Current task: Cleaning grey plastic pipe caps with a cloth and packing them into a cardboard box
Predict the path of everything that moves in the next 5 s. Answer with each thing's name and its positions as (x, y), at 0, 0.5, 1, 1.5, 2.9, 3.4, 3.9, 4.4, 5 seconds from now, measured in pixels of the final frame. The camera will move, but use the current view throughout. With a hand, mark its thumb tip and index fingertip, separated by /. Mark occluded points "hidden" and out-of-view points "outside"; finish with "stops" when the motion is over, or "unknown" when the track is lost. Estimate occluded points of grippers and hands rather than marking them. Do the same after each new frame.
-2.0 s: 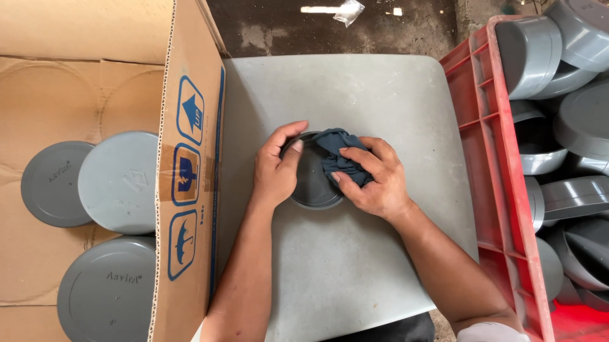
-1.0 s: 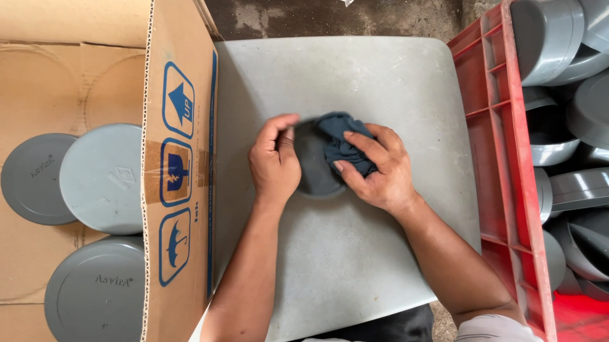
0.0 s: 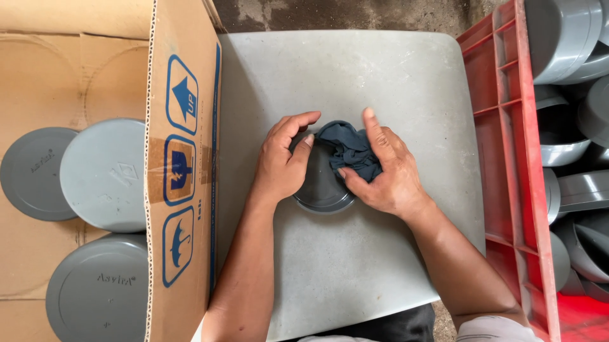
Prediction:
small grey plastic pipe cap: (324, 173) (322, 185) (324, 171) (325, 162) (327, 174) (323, 187) (324, 179) (322, 167) (321, 183)
dark blue cloth: (350, 150) (349, 165) (352, 157) (351, 152) (347, 145) (345, 164) (345, 157) (347, 152) (345, 161)
left hand: (310, 138)/(319, 116) (320, 145)/(315, 132) (321, 145)/(325, 126) (304, 131)/(318, 115) (313, 134)/(322, 121) (322, 154)/(331, 142) (308, 143)/(319, 136) (309, 136)/(317, 123) (319, 155)/(325, 136)
right hand: (345, 168)/(363, 116) (337, 180)/(338, 158) (341, 170)/(344, 147) (342, 161)/(349, 139) (343, 157)/(352, 129) (339, 176)/(335, 158) (343, 167)/(342, 149) (342, 161)/(345, 141) (338, 169)/(336, 154)

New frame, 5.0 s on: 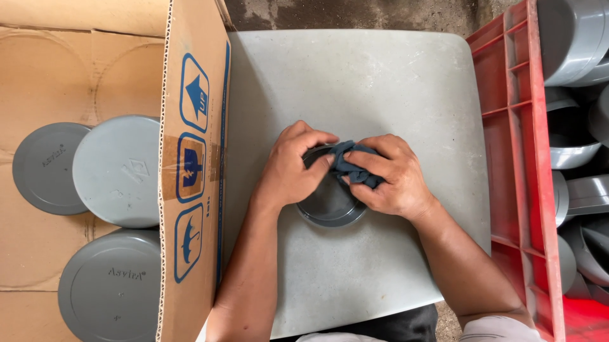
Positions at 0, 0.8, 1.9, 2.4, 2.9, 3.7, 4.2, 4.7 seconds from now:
small grey plastic pipe cap: (331, 186) (307, 133) (344, 173) (393, 243) outside outside outside outside
dark blue cloth: (356, 164) (363, 165) hidden hidden (341, 151) stops
left hand: (330, 158)/(336, 139) (265, 122)/(267, 111) (320, 199)/(295, 208) (396, 315)/(341, 261) outside outside outside outside
right hand: (348, 173)/(347, 158) (369, 167)/(368, 157) (388, 198)/(401, 165) (416, 298)/(453, 236) outside/(170, 335) outside (45, 325)/outside (55, 301)/outside

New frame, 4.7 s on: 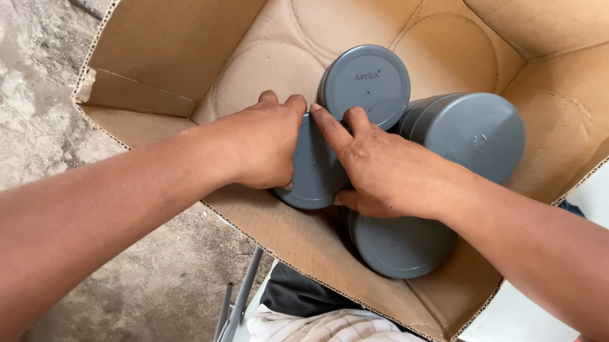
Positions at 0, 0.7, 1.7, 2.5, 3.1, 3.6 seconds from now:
left hand: (287, 184)/(297, 126) (285, 182)/(313, 130) (283, 178)/(313, 142) (284, 186)/(303, 172) (286, 178)/(288, 181) (283, 176)/(288, 182)
right hand: (342, 204)/(317, 107) (352, 196)/(329, 115) (351, 181)/(340, 145) (355, 181)/(346, 148) (358, 177)/(347, 153) (349, 176)/(344, 157)

